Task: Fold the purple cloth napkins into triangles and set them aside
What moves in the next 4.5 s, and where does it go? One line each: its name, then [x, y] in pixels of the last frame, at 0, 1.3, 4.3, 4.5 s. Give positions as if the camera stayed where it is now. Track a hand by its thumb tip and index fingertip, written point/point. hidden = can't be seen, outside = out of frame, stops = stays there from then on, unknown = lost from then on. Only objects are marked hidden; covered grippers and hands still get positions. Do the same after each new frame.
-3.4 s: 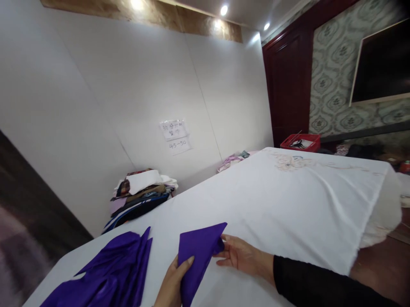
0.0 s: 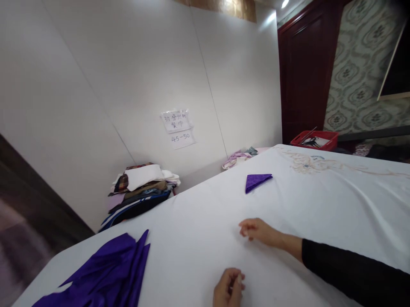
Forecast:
left hand: [240, 272]/[240, 277] outside outside outside

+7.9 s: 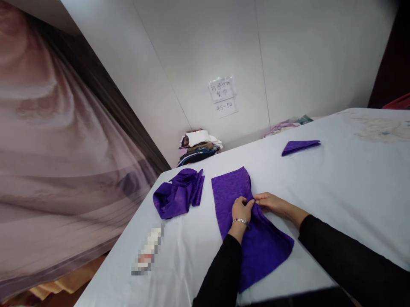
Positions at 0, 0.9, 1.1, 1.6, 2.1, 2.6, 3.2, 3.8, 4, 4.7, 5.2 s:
purple cloth napkin: [254, 229] [257, 229] [257, 229] [256, 230] [260, 216] [258, 200] [263, 199] [269, 221] [268, 220] [248, 209] [250, 219]
left hand: [251, 200]/[249, 204] [252, 199]/[253, 205] [251, 201]/[253, 209] [249, 203]/[252, 210] [216, 197]/[219, 202] [217, 222]/[215, 228] [212, 221]/[211, 228] [221, 189]/[218, 186] [222, 190]/[220, 188] [206, 222]/[203, 216] [213, 229]/[213, 225]
right hand: [255, 204]/[252, 206] [253, 201]/[256, 203] [252, 202]/[255, 204] [252, 202]/[255, 206] [268, 187]/[271, 190] [276, 179]/[274, 170] [254, 245]/[233, 236] [311, 265]/[290, 271] [321, 277]/[294, 276] [316, 228]/[295, 218] [316, 230]/[293, 222]

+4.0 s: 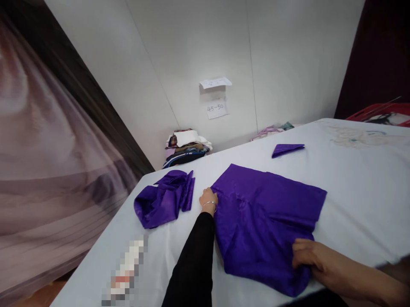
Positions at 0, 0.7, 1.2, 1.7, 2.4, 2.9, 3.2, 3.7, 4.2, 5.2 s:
purple cloth napkin: [266, 222] [245, 212] [248, 222] [258, 234] [248, 202] [247, 202] [248, 202] [244, 203] [247, 202] [247, 202]
left hand: [216, 193]/[212, 190] [200, 229]/[196, 222] [208, 237]/[207, 232] [193, 266]/[197, 257] [202, 194]/[200, 199] [199, 193]/[198, 197] [201, 193]/[198, 196] [199, 193]/[198, 197] [195, 196]/[194, 198] [200, 209]/[197, 208]
right hand: [324, 277]/[298, 280] [310, 226]/[290, 218] [312, 229]/[290, 223] [341, 248]/[344, 249] [284, 182]/[280, 173] [282, 178]/[279, 171] [283, 179]/[278, 173] [287, 182]/[281, 174] [288, 181]/[282, 176] [291, 214]/[282, 198]

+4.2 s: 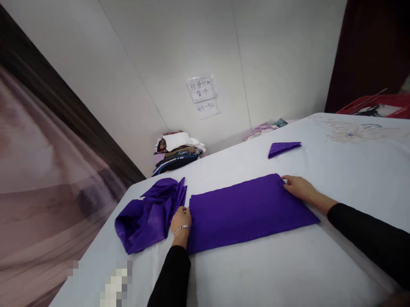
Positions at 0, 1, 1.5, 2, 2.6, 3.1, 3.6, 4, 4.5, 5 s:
left hand: [187, 209]/[187, 211] [192, 225]/[189, 223] [188, 247]/[188, 245] [185, 247]/[184, 240] [184, 257]/[184, 247] [224, 220]/[216, 209] [220, 209]/[210, 202] [210, 201]/[199, 197] [203, 202]/[192, 198] [221, 221]/[210, 210]
right hand: [288, 184]/[281, 179] [295, 224]/[283, 206] [287, 237]/[275, 216] [287, 238]/[275, 214] [287, 238]/[275, 215] [285, 236]/[274, 214] [253, 219]/[247, 201] [225, 206]/[225, 193] [267, 186]/[268, 177] [243, 220]/[239, 201]

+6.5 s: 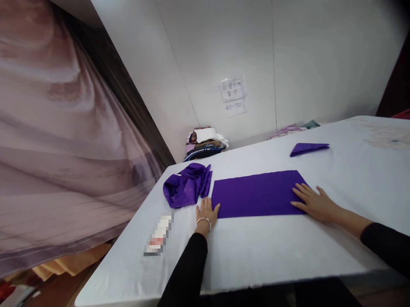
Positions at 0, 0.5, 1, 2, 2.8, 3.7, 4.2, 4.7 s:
purple cloth napkin: [258, 194] [262, 193] [262, 194] [255, 195] [256, 206] [254, 197] stops
left hand: [218, 204]/[209, 198] [218, 204]/[209, 198] [218, 204]/[209, 198] [214, 211]/[210, 206] [211, 202]/[205, 198] [214, 194]/[207, 187] stops
right hand: [293, 203]/[289, 191] [229, 198]/[229, 187] [297, 178]/[296, 173] [299, 192]/[285, 188] [297, 179]/[296, 173] [278, 168]/[274, 160] [284, 180]/[283, 173] [247, 184]/[244, 176]

